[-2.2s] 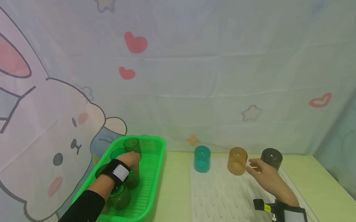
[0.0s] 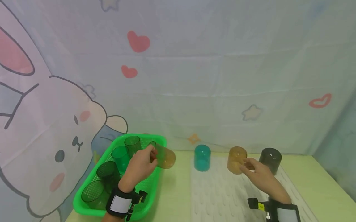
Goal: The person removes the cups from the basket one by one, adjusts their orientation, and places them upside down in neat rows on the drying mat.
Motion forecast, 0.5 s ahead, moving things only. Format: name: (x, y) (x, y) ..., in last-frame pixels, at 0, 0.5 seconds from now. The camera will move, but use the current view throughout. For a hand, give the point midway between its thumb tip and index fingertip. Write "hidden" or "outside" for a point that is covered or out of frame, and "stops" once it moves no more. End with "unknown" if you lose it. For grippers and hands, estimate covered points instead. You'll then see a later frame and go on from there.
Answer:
amber translucent cup: (163, 156) (181, 158)
left hand: (164, 154) (181, 158)

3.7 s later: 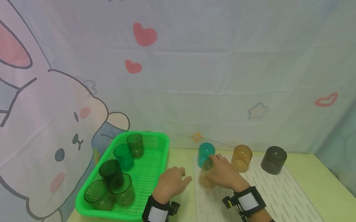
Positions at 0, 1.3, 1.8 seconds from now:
left hand: (191, 171) (190, 171) (171, 153)
right hand: (210, 161) (225, 158) (230, 157)

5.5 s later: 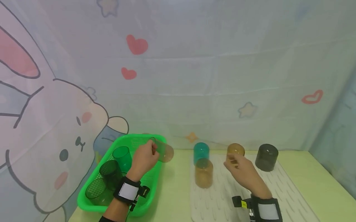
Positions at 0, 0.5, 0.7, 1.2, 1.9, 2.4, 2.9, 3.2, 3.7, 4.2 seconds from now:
pink translucent cup: (162, 150) (179, 151) (183, 153) (194, 154) (208, 158) (212, 158) (221, 158) (228, 158) (238, 170) (237, 174)
left hand: (163, 148) (177, 150) (181, 151) (191, 153) (201, 157) (203, 156) (191, 154) (189, 158) (189, 160) (191, 162)
right hand: (226, 154) (224, 155) (222, 154) (221, 152) (221, 149) (221, 150) (226, 149) (233, 149) (240, 156) (237, 161)

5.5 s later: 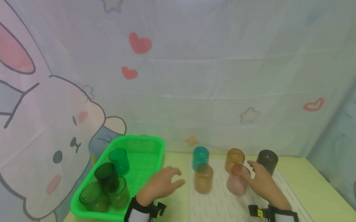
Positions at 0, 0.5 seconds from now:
left hand: (188, 173) (165, 161)

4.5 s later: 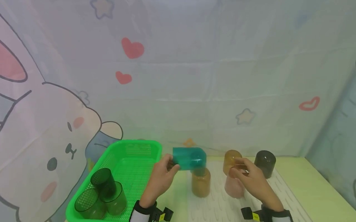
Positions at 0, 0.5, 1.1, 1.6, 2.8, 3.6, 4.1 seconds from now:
teal translucent cup: (189, 158) (205, 161) (214, 166) (216, 166) (246, 196) (270, 189) (271, 185)
left hand: (183, 160) (197, 162) (205, 167) (198, 163) (189, 169) (186, 175) (187, 177)
right hand: (232, 160) (223, 159) (224, 158) (225, 157) (244, 179) (265, 174) (265, 171)

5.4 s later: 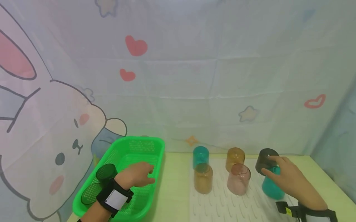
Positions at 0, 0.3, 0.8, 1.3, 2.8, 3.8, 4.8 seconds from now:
pink translucent cup: (119, 194) (119, 194) (119, 194) (126, 189) (159, 156) (194, 161) (210, 165)
left hand: (160, 174) (143, 174) (139, 177) (139, 171) (161, 154) (188, 160) (199, 165)
right hand: (262, 159) (256, 159) (254, 159) (254, 159) (243, 161) (223, 159) (219, 158)

